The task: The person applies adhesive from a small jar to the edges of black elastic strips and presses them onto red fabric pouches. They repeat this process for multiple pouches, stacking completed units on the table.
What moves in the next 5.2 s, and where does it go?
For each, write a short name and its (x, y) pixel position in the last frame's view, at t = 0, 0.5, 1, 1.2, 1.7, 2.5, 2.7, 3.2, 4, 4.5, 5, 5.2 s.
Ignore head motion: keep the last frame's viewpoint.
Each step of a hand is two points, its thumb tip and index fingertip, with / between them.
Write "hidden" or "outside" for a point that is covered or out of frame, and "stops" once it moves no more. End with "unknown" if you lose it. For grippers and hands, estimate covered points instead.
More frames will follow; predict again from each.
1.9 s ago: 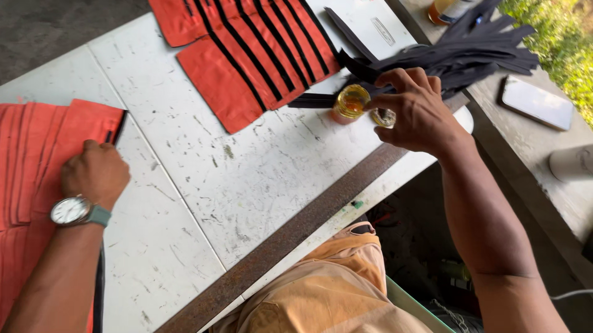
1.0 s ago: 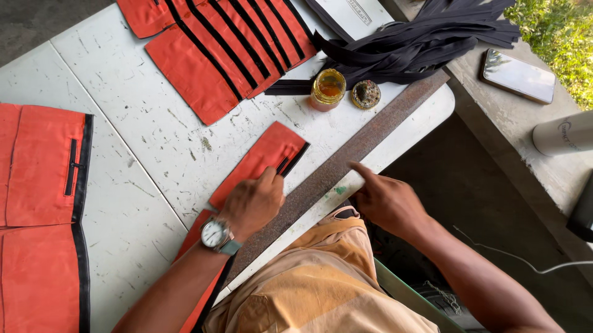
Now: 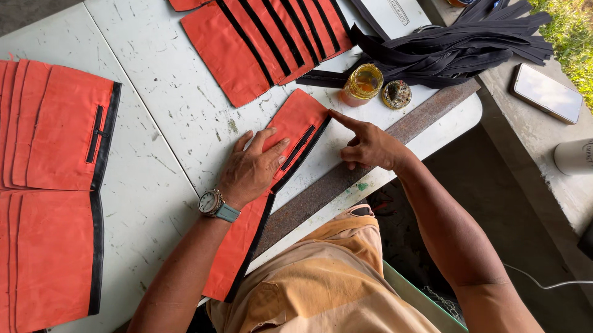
red fabric pouch panel with black trim and zipper: (258, 187) (253, 188) (249, 189) (250, 188) (252, 185) (252, 186) (250, 187) (250, 189) (262, 178) (268, 164) (277, 151) (277, 149)
left hand: (283, 159)/(285, 141) (276, 159)/(282, 142) (273, 162)/(277, 145) (275, 159)/(279, 141) (276, 157)/(280, 139) (274, 158)/(281, 141) (270, 159)/(278, 141) (267, 159)/(277, 143) (288, 159)/(295, 143) (261, 180)/(266, 161) (269, 165)/(274, 148) (268, 164)/(273, 148)
right hand: (347, 156)/(333, 110) (328, 197)/(304, 152) (380, 109)/(361, 83) (385, 90)/(357, 89) (393, 142)/(368, 118) (331, 188)/(303, 142) (319, 210)/(285, 164) (298, 222)/(267, 194) (387, 104)/(363, 85) (393, 164)/(368, 104) (317, 212)/(289, 160) (314, 227)/(281, 179)

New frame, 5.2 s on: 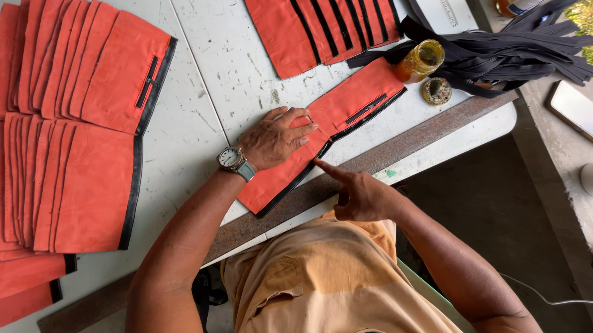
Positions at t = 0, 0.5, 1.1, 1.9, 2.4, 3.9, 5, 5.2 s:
red fabric pouch panel with black trim and zipper: (317, 130) (313, 129) (315, 126) (302, 135) (305, 135) (300, 138) (293, 125) (256, 22)
left hand: (307, 142)/(313, 127) (303, 142)/(310, 130) (304, 141)/(311, 129) (292, 145)/(302, 133) (292, 148)/(302, 132) (284, 151)/(293, 137) (319, 101)/(320, 79) outside
right hand: (345, 209)/(318, 158) (310, 237)/(278, 189) (286, 241)/(253, 204) (425, 85)/(423, 61) (412, 88)/(403, 70) (422, 124)/(416, 86) (426, 127)/(439, 104) (429, 126)/(446, 103)

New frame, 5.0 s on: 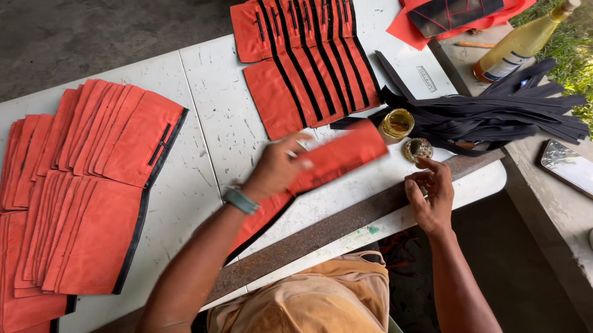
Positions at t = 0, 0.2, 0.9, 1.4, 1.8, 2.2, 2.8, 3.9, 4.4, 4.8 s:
red fabric pouch panel with black trim and zipper: (283, 180) (245, 103) (251, 63) (249, 58) stops
red fabric pouch panel with black trim and zipper: (124, 183) (124, 183) (124, 183) (124, 183) (127, 182) (126, 181) (274, 183) (290, 177) (291, 182) (291, 182)
left hand: (306, 159)/(306, 141) (230, 75)/(226, 67) (233, 30)/(229, 25) (175, 139)/(153, 122) (168, 135)/(154, 139) (171, 128)/(157, 123) (334, 171)/(323, 175) (344, 162)/(334, 165) (339, 161)/(332, 162) (337, 161)/(333, 161)
right hand: (410, 180)/(421, 158) (414, 180)/(429, 158) (406, 179)/(423, 158) (416, 147)/(428, 120) (398, 141)/(394, 119) (415, 145)/(411, 118) (405, 185)/(399, 146) (377, 186)/(374, 150) (366, 202)/(357, 159) (366, 195)/(358, 152)

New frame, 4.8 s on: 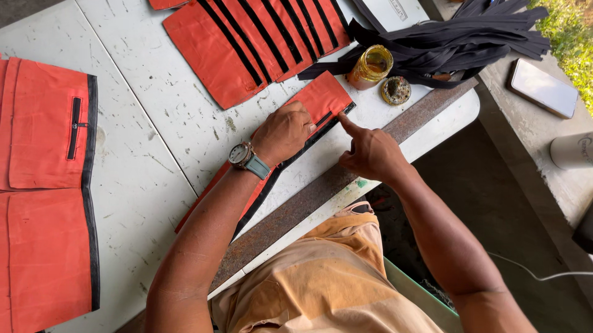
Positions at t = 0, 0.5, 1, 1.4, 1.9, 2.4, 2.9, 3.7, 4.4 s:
red fabric pouch panel with black trim and zipper: (264, 159) (262, 160) (260, 162) (259, 153) (272, 143) (271, 143) (265, 141) (263, 139) (255, 150)
left hand: (311, 127)/(306, 127) (308, 124)/(301, 129) (299, 121)/(296, 123) (257, 156)/(260, 139) (253, 152)/(254, 133) (253, 152)/(253, 133) (249, 151)/(249, 134) (248, 151)/(247, 133) (235, 155)/(240, 139)
right hand: (347, 160)/(333, 113) (312, 181)/(301, 146) (365, 112)/(355, 82) (409, 71)/(368, 67) (360, 192)/(320, 131) (305, 220)/(274, 167) (271, 256)/(233, 207) (246, 244)/(212, 229) (383, 80)/(378, 66)

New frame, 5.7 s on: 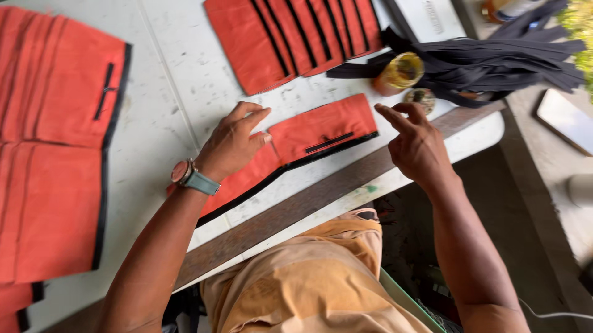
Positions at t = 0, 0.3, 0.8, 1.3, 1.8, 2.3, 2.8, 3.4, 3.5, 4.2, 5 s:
red fabric pouch panel with black trim and zipper: (275, 151) (275, 153) (274, 152) (264, 138) outside outside stops
red fabric pouch panel with black trim and zipper: (70, 145) (70, 145) (70, 145) (70, 145) (70, 145) (70, 145) (71, 136) (273, 135) (282, 134) (284, 135) (276, 138)
left hand: (272, 139)/(271, 113) (303, 136)/(293, 110) (306, 136)/(299, 112) (282, 116)/(282, 96) outside (172, 1)/outside (105, 86)/(98, 90) (335, 131)/(330, 125) (329, 126)/(329, 117) (303, 120)/(310, 107) (291, 123)/(300, 109)
right hand: (398, 141)/(377, 108) (397, 143)/(377, 123) (398, 139)/(386, 130) (432, 136)/(430, 110) (412, 133)/(423, 100) (423, 106)/(433, 61) (409, 94)/(402, 69) (456, 124)/(450, 66) (437, 135)/(429, 73) (362, 152)/(353, 97) (411, 86)/(415, 63)

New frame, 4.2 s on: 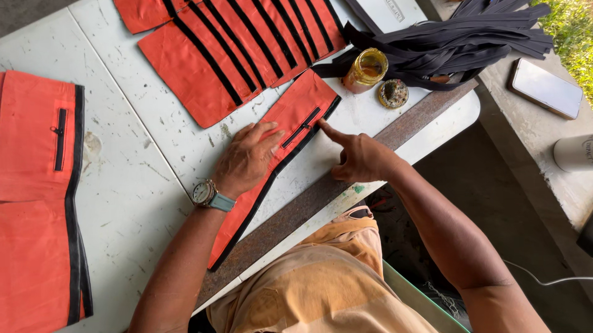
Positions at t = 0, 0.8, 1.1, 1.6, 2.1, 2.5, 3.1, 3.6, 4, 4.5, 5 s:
red fabric pouch panel with black trim and zipper: (258, 166) (254, 168) (261, 158) (259, 154) (260, 151) (258, 149) (260, 148) (257, 158) (254, 159) (253, 160) (254, 165)
left hand: (275, 148)/(281, 133) (264, 153)/(271, 137) (238, 173)/(241, 155) (235, 174)/(238, 156) (233, 173)/(236, 156) (234, 172)/(237, 156) (233, 173)/(236, 156) (228, 174)/(236, 156) (233, 172)/(237, 143) (235, 172)/(241, 151) (237, 170)/(243, 150)
right hand: (341, 171)/(323, 117) (379, 97)/(378, 75) (383, 80)/(375, 72) (299, 221)/(272, 163) (270, 266)/(239, 209) (251, 280)/(212, 238) (241, 265)/(201, 247) (381, 84)/(371, 63) (363, 89)/(349, 77) (281, 178)/(258, 171) (365, 98)/(352, 78)

